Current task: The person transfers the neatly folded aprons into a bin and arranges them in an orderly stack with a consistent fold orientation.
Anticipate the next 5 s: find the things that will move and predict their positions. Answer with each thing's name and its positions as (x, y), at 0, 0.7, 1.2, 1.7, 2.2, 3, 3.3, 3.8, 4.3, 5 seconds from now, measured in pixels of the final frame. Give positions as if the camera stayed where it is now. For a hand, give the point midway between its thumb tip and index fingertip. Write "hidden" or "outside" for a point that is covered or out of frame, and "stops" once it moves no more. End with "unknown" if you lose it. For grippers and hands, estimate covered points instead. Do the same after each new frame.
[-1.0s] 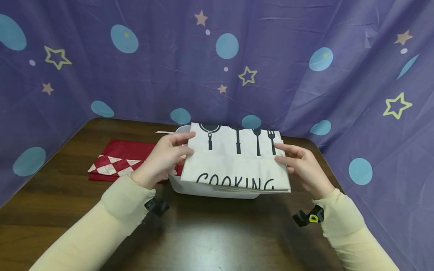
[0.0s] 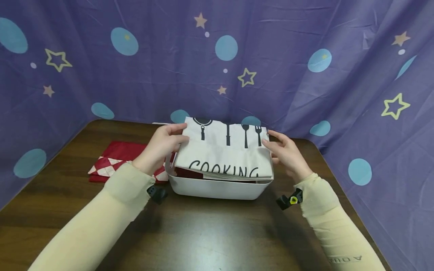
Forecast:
white apron with utensil print: (225, 148) (223, 153) (223, 162) (220, 167) stops
left hand: (183, 131) (183, 130) (182, 132) (178, 134) (167, 130) (156, 135) (152, 140) (147, 146) (140, 153) (131, 156)
right hand: (260, 137) (258, 139) (256, 145) (253, 144) (240, 144) (217, 154) (210, 158) (200, 168) (184, 181) (164, 195)

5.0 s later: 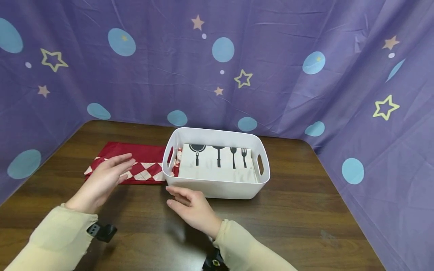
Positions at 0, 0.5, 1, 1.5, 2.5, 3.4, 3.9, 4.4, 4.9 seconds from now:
red apron with argyle band: (134, 164) (134, 164) (134, 164) (134, 164) (130, 161) (130, 165) (128, 171) (126, 176) (121, 180)
left hand: (128, 157) (122, 157) (113, 156) (106, 157) (99, 158) (100, 167) (99, 173) (95, 177) (95, 183)
right hand: (161, 194) (149, 194) (143, 190) (141, 189) (139, 192) (142, 199) (142, 205) (141, 211) (139, 218)

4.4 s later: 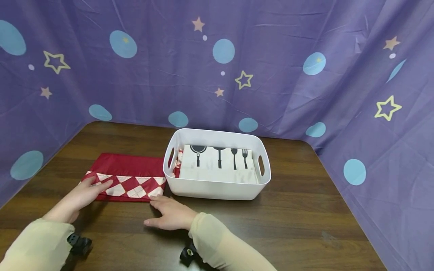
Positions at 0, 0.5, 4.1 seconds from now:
red apron with argyle band: (126, 177) (123, 181) (118, 195)
right hand: (142, 212) (139, 219) (151, 200)

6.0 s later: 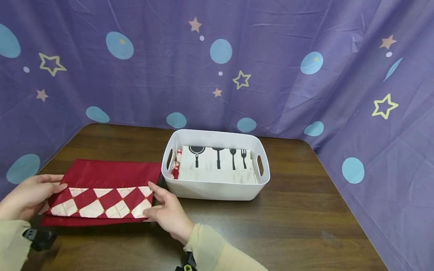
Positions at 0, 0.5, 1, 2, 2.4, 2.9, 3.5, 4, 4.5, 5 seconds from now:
red apron with argyle band: (105, 190) (104, 188) (104, 183) (123, 174) (127, 171) (133, 170) (142, 168) (153, 164) (159, 162) (170, 159)
right hand: (140, 197) (138, 194) (140, 190) (163, 177) (168, 172) (176, 165) (187, 162) (196, 159) (203, 159) (213, 156)

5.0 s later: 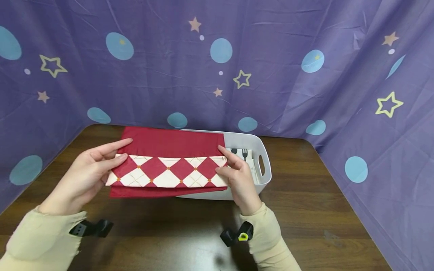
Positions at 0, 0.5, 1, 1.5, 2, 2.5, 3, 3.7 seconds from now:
red apron with argyle band: (170, 160) (180, 156) (188, 153) (195, 152) (204, 150) (212, 150) (215, 149) hidden
left hand: (126, 148) (137, 143) (145, 138) (153, 138) (163, 137) (171, 136) (175, 133) unknown
right hand: (213, 157) (221, 154) (227, 152) (233, 151) (239, 149) (246, 147) (250, 146) unknown

